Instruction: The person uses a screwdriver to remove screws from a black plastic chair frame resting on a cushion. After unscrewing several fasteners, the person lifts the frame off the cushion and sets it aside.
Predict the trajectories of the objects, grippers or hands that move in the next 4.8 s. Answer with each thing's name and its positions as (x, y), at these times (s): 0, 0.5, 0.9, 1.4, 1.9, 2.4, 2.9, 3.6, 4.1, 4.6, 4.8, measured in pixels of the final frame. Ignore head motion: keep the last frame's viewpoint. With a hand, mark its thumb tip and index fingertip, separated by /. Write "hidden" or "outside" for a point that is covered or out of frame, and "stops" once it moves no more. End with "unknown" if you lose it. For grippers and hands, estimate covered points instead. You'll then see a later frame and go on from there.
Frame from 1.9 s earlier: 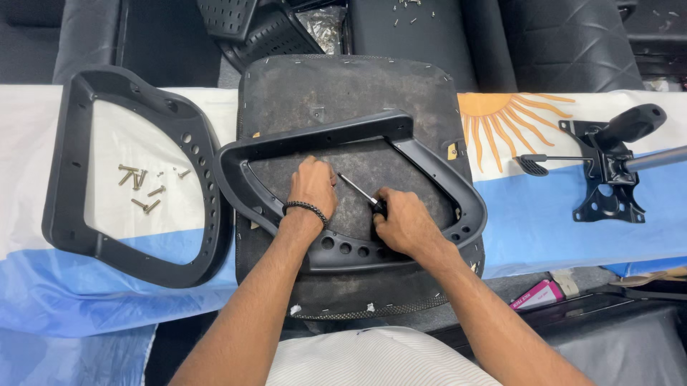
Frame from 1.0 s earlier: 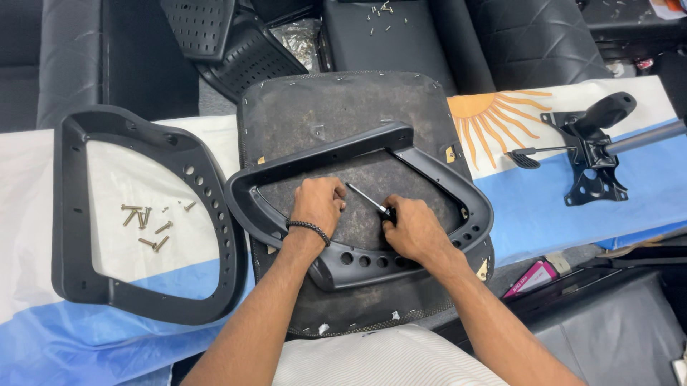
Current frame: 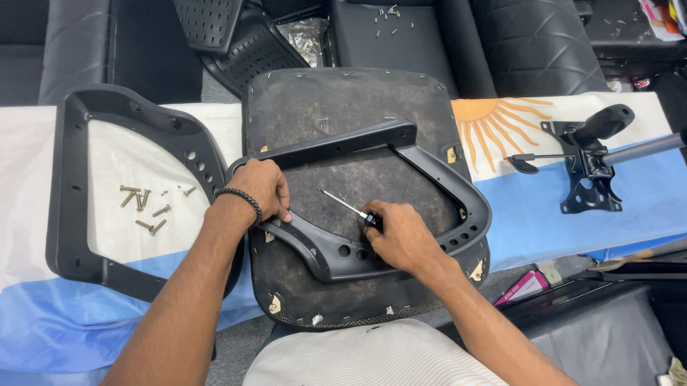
black-handled screwdriver: (362, 214) (367, 214) (365, 214) (364, 212) (367, 213) (368, 212) (368, 211) (366, 209) (331, 214) (326, 208) (325, 207)
left hand: (286, 219)/(283, 208) (275, 212)/(278, 213) (281, 211)/(282, 208) (281, 208)/(285, 211) (278, 211)/(281, 210) (269, 201)/(281, 209) (283, 215)/(286, 209) (284, 207)/(277, 211) (273, 202)/(281, 200) (272, 208)/(223, 185) (288, 211)/(222, 184)
right hand: (368, 229)/(365, 210) (373, 231)/(369, 211) (370, 229)/(368, 212) (372, 229)/(368, 212) (373, 228)/(370, 211) (375, 229)/(372, 212) (373, 227)/(370, 210) (378, 225)/(380, 209) (354, 225)/(345, 205) (342, 217)/(339, 200) (341, 216)/(338, 198)

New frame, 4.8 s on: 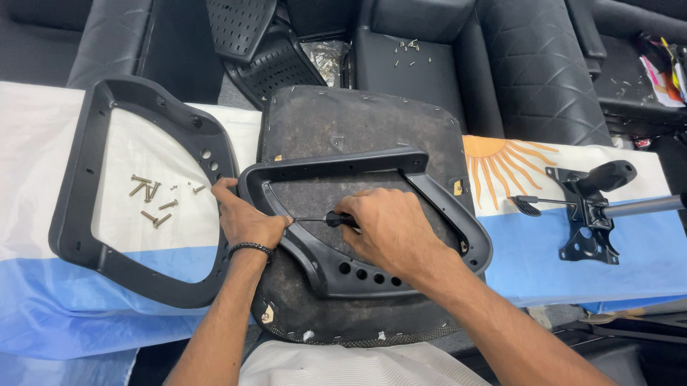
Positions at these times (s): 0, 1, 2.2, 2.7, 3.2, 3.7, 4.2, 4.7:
black-handled screwdriver: (331, 219) (321, 218) (322, 211) (304, 213) (304, 216) (315, 208) (307, 207) (308, 198)
left hand: (290, 218)/(230, 182) (296, 224)/(259, 198) (295, 223)/(253, 195) (292, 223)/(258, 194) (279, 215)/(244, 182) (309, 217)/(309, 209) (309, 233)/(308, 198) (304, 213)/(319, 194)
right hand: (345, 230)/(344, 212) (334, 221)/(354, 214) (330, 211)/(338, 202) (332, 207)/(328, 200) (322, 196)/(325, 185) (320, 217)/(320, 189) (294, 180)/(332, 196) (311, 196)/(302, 176)

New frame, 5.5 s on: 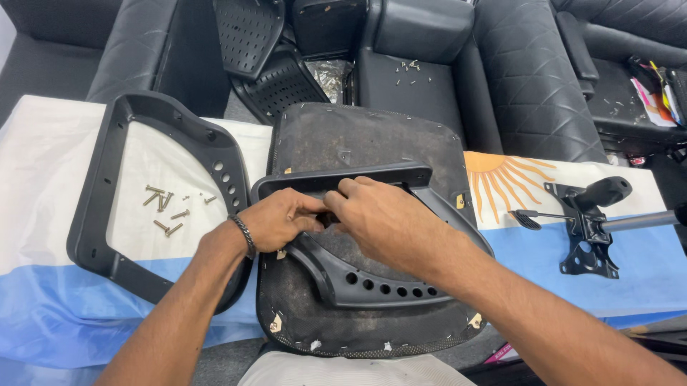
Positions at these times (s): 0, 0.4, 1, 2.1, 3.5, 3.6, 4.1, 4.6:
black-handled screwdriver: (325, 218) (318, 225) (320, 230) (333, 226) (332, 226) (331, 225) stops
left hand: (319, 228)/(335, 218) (295, 240)/(316, 217) (255, 224)/(252, 208) (294, 227)/(295, 233) (293, 236)/(284, 247) stops
right hand: (336, 230)/(336, 206) (319, 214)/(356, 217) (324, 236)/(359, 234) (351, 233)/(355, 222) (349, 232)/(353, 221) (345, 225)/(357, 226) (361, 232)/(341, 213) (337, 202)/(343, 213)

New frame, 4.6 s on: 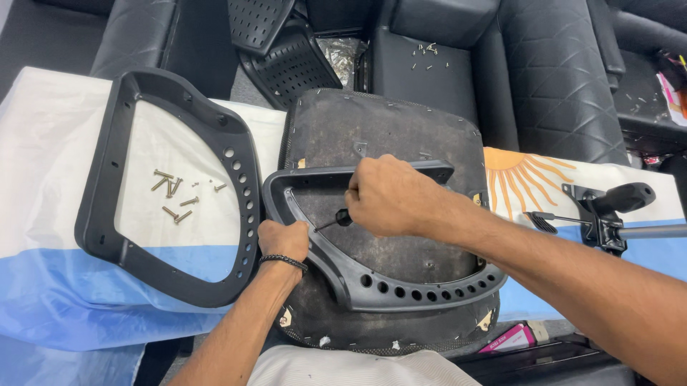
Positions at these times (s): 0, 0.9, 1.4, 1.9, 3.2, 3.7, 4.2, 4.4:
black-handled screwdriver: (342, 218) (343, 217) (343, 218) (340, 223) (345, 201) (334, 192) (325, 192) (324, 193)
right hand: (356, 195)/(360, 207) (360, 211)/(376, 219) (360, 220)/(368, 193) (348, 212)/(368, 221) (361, 201)/(351, 191) (354, 185)/(336, 183) (339, 180)/(323, 184) (341, 188)/(342, 179)

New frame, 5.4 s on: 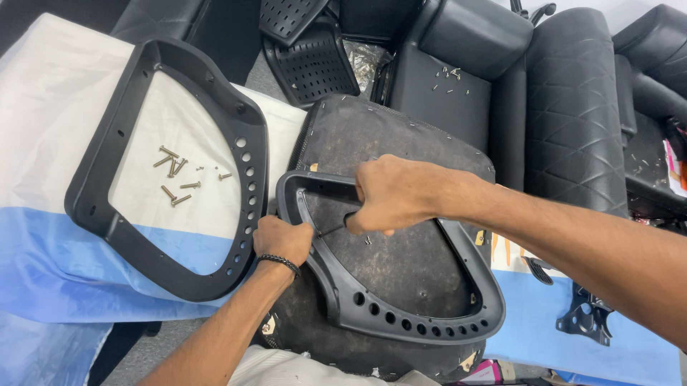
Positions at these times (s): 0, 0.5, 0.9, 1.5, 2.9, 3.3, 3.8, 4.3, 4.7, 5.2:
black-handled screwdriver: (348, 221) (341, 224) (350, 224) (360, 228) (348, 241) (331, 241) (350, 227) (351, 227) (347, 225) (337, 227)
right hand: (373, 223)/(396, 225) (354, 211)/(374, 219) (378, 225)/(369, 208) (383, 244)/(390, 208) (361, 235)/(383, 255) (364, 250)/(368, 246) (369, 226)/(378, 227) (367, 226)/(379, 227) (365, 224)/(379, 229) (366, 230)/(374, 219)

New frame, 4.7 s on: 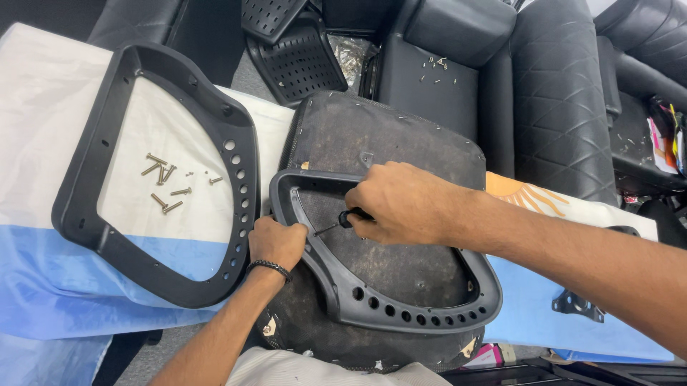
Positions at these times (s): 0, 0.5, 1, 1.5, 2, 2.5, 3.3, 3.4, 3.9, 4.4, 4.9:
black-handled screwdriver: (345, 219) (334, 221) (347, 217) (339, 220) (329, 223) (331, 224) (355, 220) (369, 217) (406, 259) (408, 256) (407, 253)
left hand: (299, 231)/(292, 236) (298, 229)/(295, 233) (299, 228)/(294, 237) (296, 229)/(295, 235) (295, 226)/(290, 235) (295, 224)/(291, 235) (295, 228)/(289, 234) (296, 226)/(285, 231) (292, 212)/(261, 192) (335, 242)/(341, 235) (357, 235)/(353, 230)
right hand: (362, 216)/(376, 220) (364, 222)/(371, 211) (370, 220)/(373, 198) (369, 221)/(375, 219) (349, 212)/(364, 188) (370, 233)/(378, 227) (360, 211)/(383, 224) (380, 221)/(392, 234) (419, 281)/(421, 268) (411, 277)/(420, 266) (409, 274)/(415, 259)

